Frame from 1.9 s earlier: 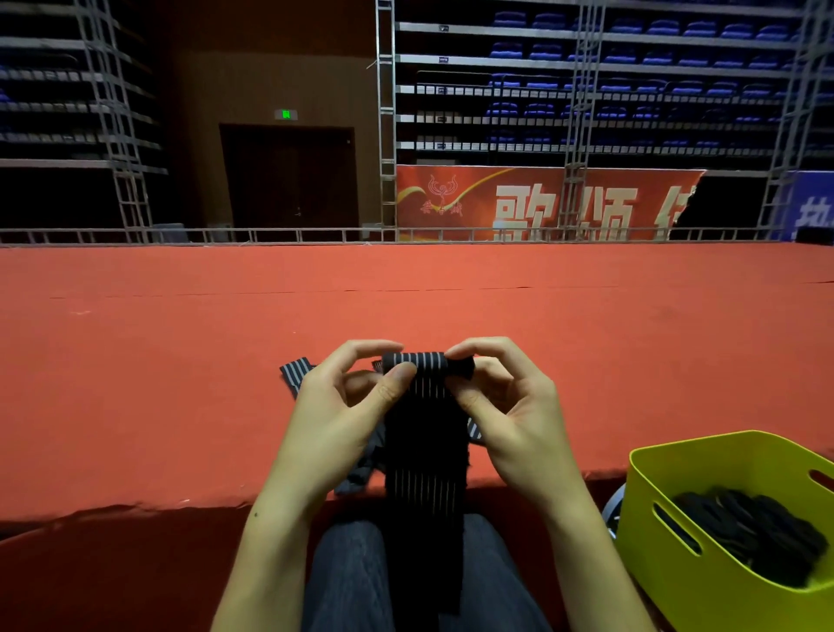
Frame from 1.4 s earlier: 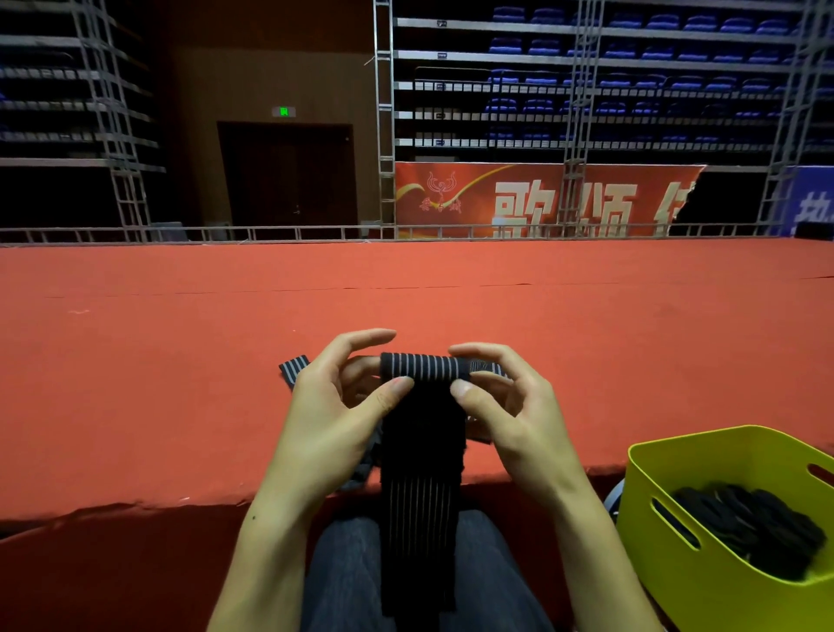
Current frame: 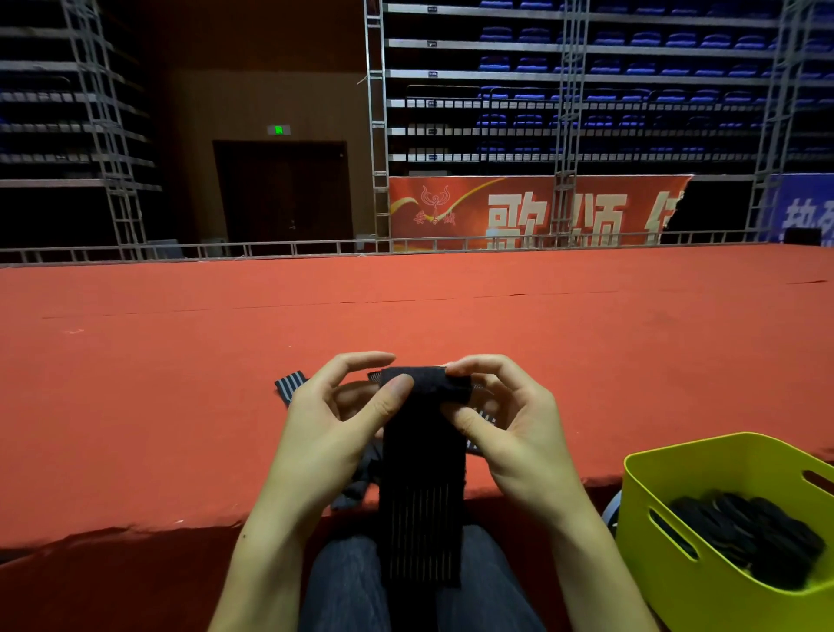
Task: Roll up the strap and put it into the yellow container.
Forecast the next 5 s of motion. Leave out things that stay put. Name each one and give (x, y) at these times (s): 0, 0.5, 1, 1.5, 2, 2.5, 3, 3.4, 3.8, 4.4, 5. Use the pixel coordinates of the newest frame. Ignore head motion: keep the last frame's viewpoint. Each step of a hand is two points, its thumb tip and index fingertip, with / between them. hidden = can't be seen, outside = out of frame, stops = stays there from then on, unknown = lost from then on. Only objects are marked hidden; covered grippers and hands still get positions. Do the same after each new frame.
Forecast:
black pinstriped strap: (422, 456) (428, 445) (420, 449) (422, 443) (426, 432) (427, 420) (422, 400) (420, 395) (425, 394) (473, 381) (664, 412)
left hand: (403, 383)/(396, 359) (401, 398)/(385, 341) (398, 385)/(396, 361) (397, 412)/(399, 370) (397, 390)/(399, 369) (405, 409)/(406, 378) (401, 400)/(395, 360) (397, 422)/(399, 372) (409, 390)/(409, 371) (459, 388)/(457, 362) (643, 418)/(643, 398)
right hand: (450, 407)/(452, 376) (449, 389)/(451, 356) (447, 416)/(453, 383) (443, 393)/(446, 368) (449, 419)/(453, 382) (449, 401)/(449, 379) (443, 426)/(448, 373) (455, 395)/(453, 371) (450, 414)/(460, 377) (490, 393)/(498, 366) (683, 427)/(691, 398)

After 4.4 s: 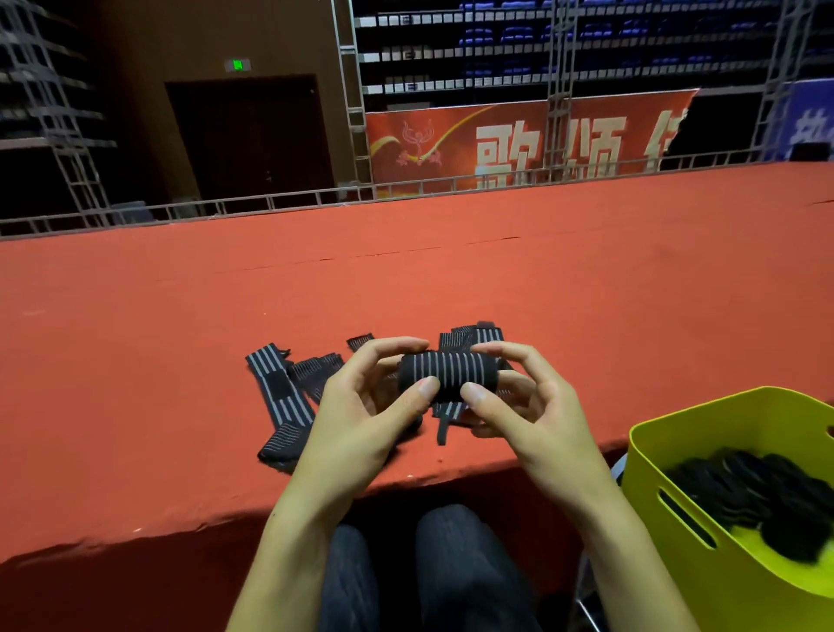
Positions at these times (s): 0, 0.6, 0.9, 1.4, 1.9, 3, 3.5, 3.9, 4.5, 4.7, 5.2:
black pinstriped strap: (448, 374) (687, 386) (808, 425) (797, 506) (770, 527) hidden hidden hidden hidden hidden hidden
long black pinstriped strap: (317, 374) (317, 374) (317, 374) (317, 374) (317, 374) (317, 374) (317, 374) (317, 374) (317, 374) (317, 374) (336, 369)
left hand: (430, 385)/(427, 350) (661, 395)/(660, 369) (736, 423)/(733, 396) (751, 442)/(739, 408) (709, 435)/(702, 402) (527, 362)/(512, 327) (345, 379)/(330, 350) (318, 365)/(306, 342) (313, 365)/(298, 342) (314, 357)/(295, 347) (328, 351)/(323, 331)
right hand: (471, 389)/(480, 350) (711, 405)/(721, 369) (833, 443)/outside (791, 507)/(803, 476) (762, 526)/(779, 496) (563, 370)/(574, 344) (399, 377)/(405, 355) (362, 365)/(370, 352) (364, 381)/(362, 360) (369, 383)/(363, 364) (374, 382)/(370, 360)

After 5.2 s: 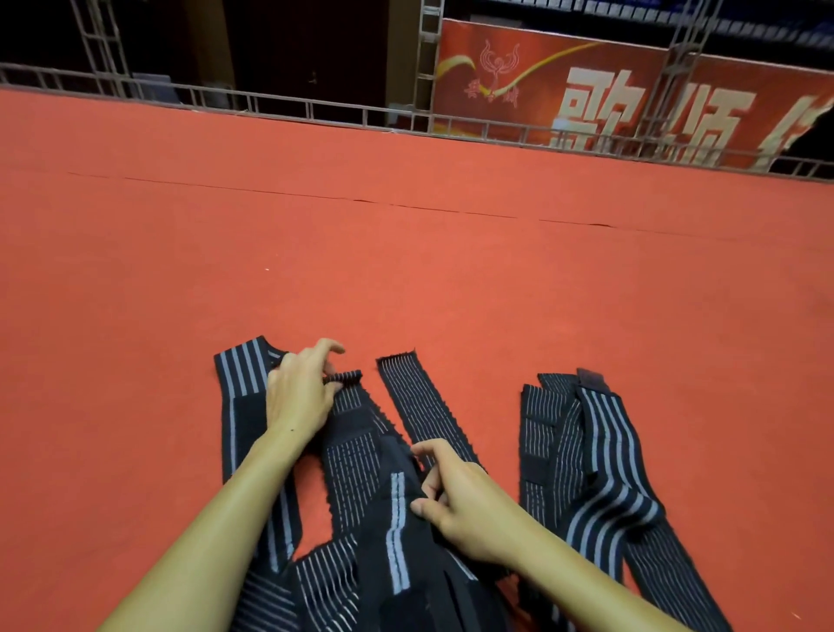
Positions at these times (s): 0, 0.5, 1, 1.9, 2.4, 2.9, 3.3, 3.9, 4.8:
long black pinstriped strap: (351, 440) (353, 442) (310, 397) hidden hidden hidden hidden hidden hidden
black wrap with double blue stripe: (407, 554) (409, 555) (494, 557) (496, 595) (496, 595) hidden hidden hidden hidden
left hand: (341, 385)/(340, 351) (339, 387)/(326, 363) (252, 310)/(240, 282) unknown
right hand: (414, 495)/(413, 441) (418, 497)/(416, 439) (520, 480)/(519, 423) unknown

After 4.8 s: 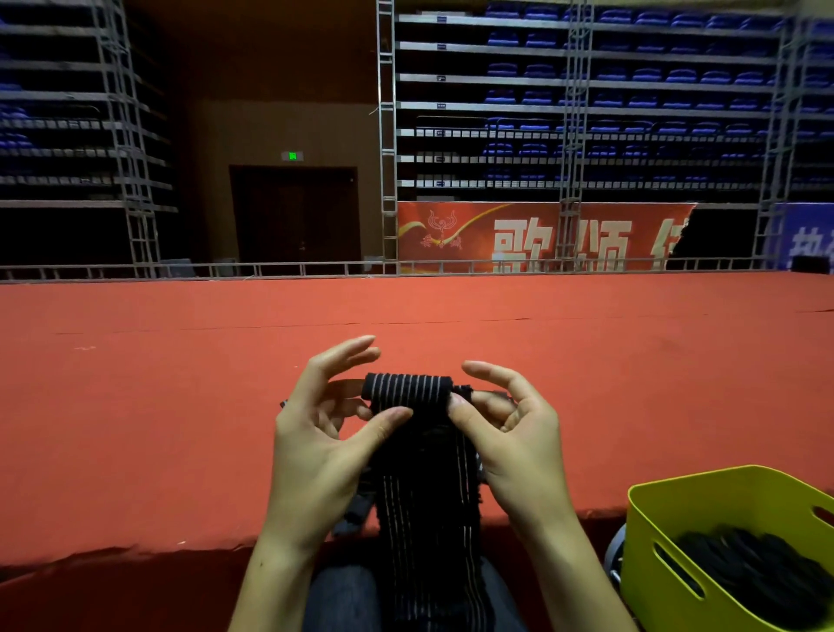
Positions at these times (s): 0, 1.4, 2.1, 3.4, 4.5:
long black pinstriped strap: (425, 482) (430, 486) (451, 498) (421, 491) (453, 504)
left hand: (402, 412)/(366, 346) (369, 376)/(360, 374) (418, 437)/(404, 398) (373, 390)/(371, 411) (399, 417)/(410, 382)
right hand: (451, 399)/(466, 368) (452, 412)/(461, 370) (464, 417)/(470, 379) (461, 399)/(475, 367) (467, 404)/(492, 360)

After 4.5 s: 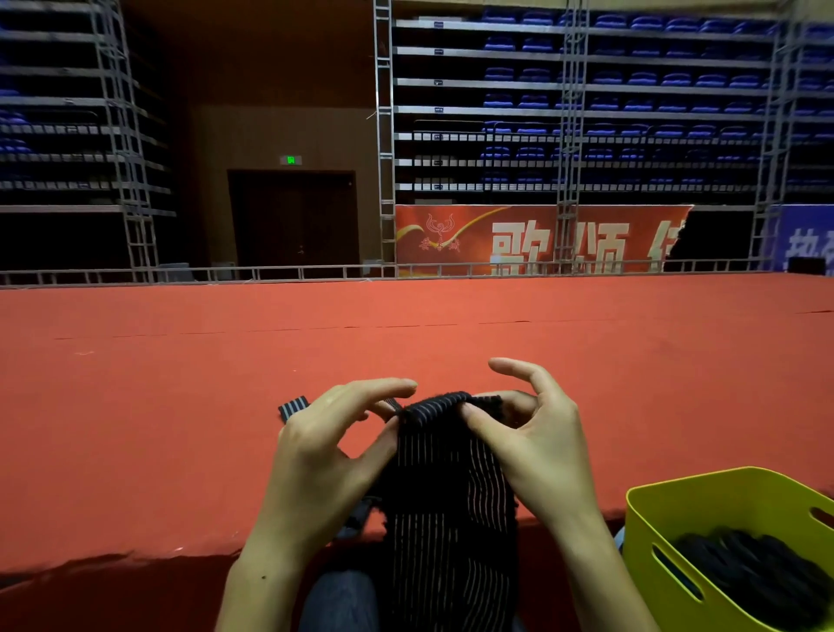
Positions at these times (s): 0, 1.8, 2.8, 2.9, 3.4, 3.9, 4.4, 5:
long black pinstriped strap: (451, 508) (433, 498) (405, 505) (411, 499) (417, 493) (424, 493) (406, 510) (427, 505)
left hand: (397, 421)/(408, 387) (382, 407)/(377, 361) (361, 404)/(329, 323) (366, 407)/(339, 325) (400, 439)/(405, 377) (391, 395)/(380, 358) (359, 391)/(361, 381) (398, 400)/(408, 391)
right hand: (464, 408)/(490, 364) (458, 425)/(472, 382) (487, 414)/(499, 391) (484, 415)/(496, 393) (475, 401)/(476, 390) (462, 418)/(469, 394) (490, 406)/(498, 379) (458, 402)/(468, 387)

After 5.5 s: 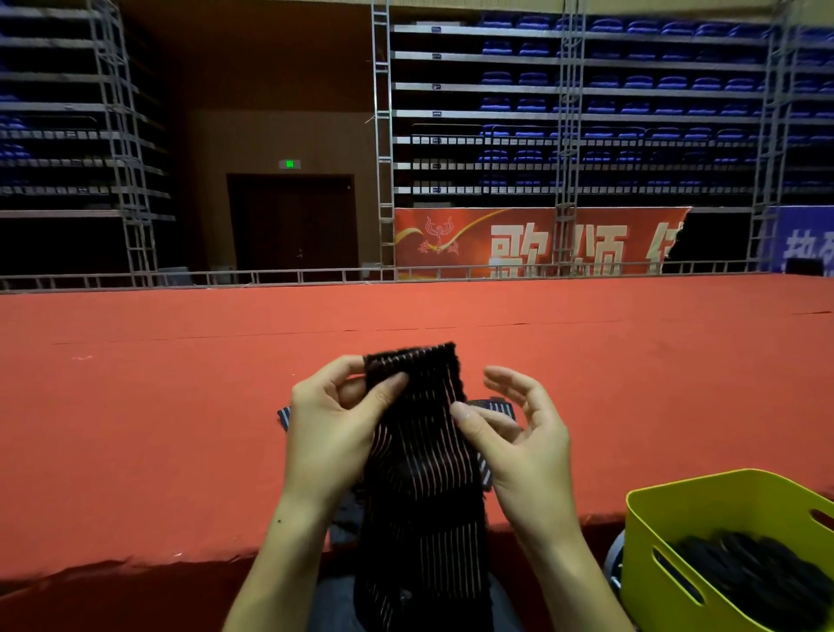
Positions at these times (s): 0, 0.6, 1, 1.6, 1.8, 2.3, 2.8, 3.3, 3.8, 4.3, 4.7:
long black pinstriped strap: (422, 489) (409, 462) (390, 395) (391, 387) (392, 365) (387, 337) (380, 319) (354, 294) (347, 294) (351, 292) (353, 287)
left hand: (399, 382)/(396, 371) (378, 332)/(377, 324) (375, 286)/(373, 277) (359, 257)/(356, 252) (360, 229)/(356, 225) (336, 206)/(335, 197) (327, 186)/(325, 182) (284, 156)/(280, 153) (275, 159)/(272, 156) (317, 151)/(311, 147) (331, 142)/(327, 138)
right hand: (459, 409)/(486, 376) (449, 435)/(454, 401) (392, 491)/(424, 421) (415, 481)/(443, 411) (415, 471)/(435, 413) (453, 424)/(454, 380) (403, 471)/(436, 369) (405, 433)/(446, 348) (423, 424)/(457, 365) (404, 444)/(411, 392) (339, 423)/(384, 353)

